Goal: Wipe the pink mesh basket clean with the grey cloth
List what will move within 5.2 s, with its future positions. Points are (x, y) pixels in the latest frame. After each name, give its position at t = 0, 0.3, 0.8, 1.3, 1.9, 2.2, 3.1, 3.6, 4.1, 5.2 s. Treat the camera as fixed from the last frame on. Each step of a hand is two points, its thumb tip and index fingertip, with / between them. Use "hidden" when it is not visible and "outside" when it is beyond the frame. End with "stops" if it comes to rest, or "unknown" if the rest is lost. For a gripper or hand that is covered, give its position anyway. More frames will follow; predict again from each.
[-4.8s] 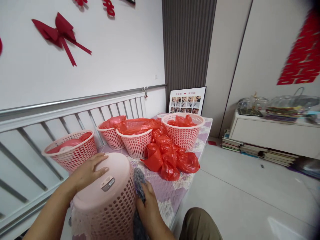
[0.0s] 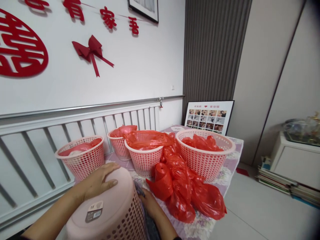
pink mesh basket: (107, 210) (108, 213) (105, 214) (103, 217) (100, 213) (105, 218) (106, 222) (107, 227) (113, 226) (108, 230)
grey cloth: (142, 203) (142, 199) (139, 194) (141, 198) (106, 221) (133, 193) (148, 221) hidden hidden (147, 218)
left hand: (118, 181)/(121, 167) (118, 180)/(121, 167) (117, 179)/(120, 167) (117, 179)/(120, 167) (117, 179)/(120, 167) (117, 179)/(121, 167) (117, 179)/(120, 167) (117, 175)/(118, 164) (125, 174)/(124, 165) (129, 182)/(134, 175)
right hand: (138, 194)/(132, 190) (141, 199)/(136, 193) (137, 196)/(135, 186) (139, 196)/(137, 184) outside/(102, 233) (131, 181)/(128, 173) (150, 230)/(144, 217) unknown

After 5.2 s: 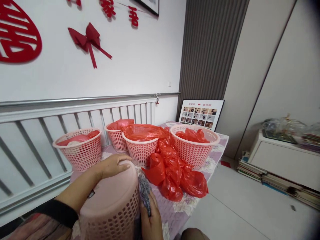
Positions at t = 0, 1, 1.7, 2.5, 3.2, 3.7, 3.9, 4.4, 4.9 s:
pink mesh basket: (111, 203) (107, 208) (112, 207) (114, 207) (107, 211) (111, 212) (110, 212) (111, 212) (108, 210)
grey cloth: (143, 195) (123, 190) (133, 174) (147, 215) (129, 198) (145, 215) (135, 204) (125, 214) (114, 225)
left hand: (129, 166)/(132, 161) (125, 159)/(132, 156) (121, 158)/(124, 155) (118, 157)/(123, 159) (119, 158)/(123, 159) (119, 158)/(123, 158) stops
right hand: (141, 203)/(142, 190) (124, 210)/(120, 197) (122, 157)/(120, 155) (143, 190)/(139, 192) (126, 212)/(128, 194) (142, 225)/(145, 206) (132, 221)/(134, 202) unknown

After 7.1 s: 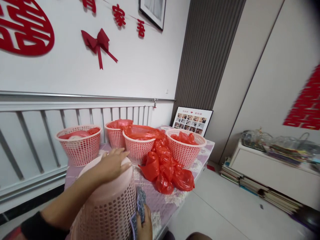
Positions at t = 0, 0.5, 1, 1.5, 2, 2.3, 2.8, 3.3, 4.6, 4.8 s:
pink mesh basket: (105, 200) (106, 196) (102, 193) (104, 195) (103, 193) (104, 195) (105, 194) stops
grey cloth: (139, 207) (138, 207) (123, 175) (131, 197) (129, 188) (132, 199) (119, 202) (116, 210) (131, 199) (133, 207)
left hand: (130, 163)/(130, 152) (123, 189)/(127, 169) (113, 182)/(123, 169) (114, 181)/(123, 169) (114, 179)/(123, 169) (115, 178)/(123, 169) (115, 178)/(123, 170) (115, 178)/(123, 169) (115, 182)/(123, 169) (114, 183)/(121, 169)
right hand: (138, 211)/(140, 204) (137, 210)/(139, 202) (121, 182)/(126, 167) (132, 192)/(134, 185) (126, 197)/(128, 184) (132, 198)/(134, 191) (121, 222)/(116, 206) (115, 234)/(111, 213) (133, 187)/(134, 178) (135, 201)/(135, 193)

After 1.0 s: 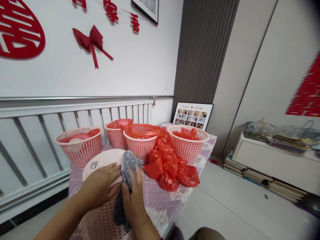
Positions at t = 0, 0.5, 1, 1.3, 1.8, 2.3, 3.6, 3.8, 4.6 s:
pink mesh basket: (106, 197) (108, 198) (107, 197) (108, 198) (109, 197) (110, 199) (109, 197) (110, 197) (112, 188)
grey cloth: (126, 177) (136, 198) (133, 188) (137, 199) (124, 204) (121, 212) (136, 199) (139, 207) (138, 205)
left hand: (117, 184)/(126, 171) (117, 183)/(126, 170) (117, 181)/(126, 171) (118, 181)/(126, 170) (118, 180)/(126, 171) (119, 180)/(126, 170) (119, 184)/(126, 171) (118, 185)/(124, 170) (108, 164)/(103, 152)
right hand: (125, 183)/(129, 168) (137, 192)/(139, 185) (131, 198)/(133, 185) (138, 199)/(139, 191) (128, 224)/(121, 208) (123, 236)/(117, 216) (138, 188)/(138, 178) (141, 202)/(140, 193) (139, 203)/(141, 194)

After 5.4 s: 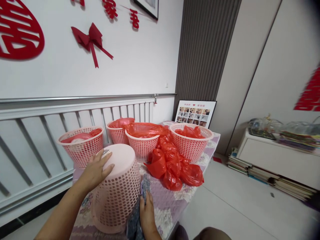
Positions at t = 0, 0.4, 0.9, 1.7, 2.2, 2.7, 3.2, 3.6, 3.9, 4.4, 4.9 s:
grey cloth: (139, 202) (130, 175) (138, 204) (129, 206) (110, 195) (148, 206) (135, 184) (135, 199) (136, 209) (129, 183) (139, 207)
left hand: (112, 164)/(110, 153) (112, 164)/(110, 153) (112, 164)/(111, 155) (112, 163)/(112, 155) (112, 163)/(112, 154) (110, 164)/(111, 153) (110, 164)/(110, 152) (109, 165)/(109, 152) (106, 156)/(103, 146) (111, 155)/(107, 146) (112, 156)/(108, 146)
right hand: (141, 195)/(142, 188) (127, 179)/(131, 167) (139, 198)/(141, 191) (136, 228)/(127, 212) (115, 208)/(107, 204) (151, 203)/(144, 192) (135, 188)/(137, 173) unknown

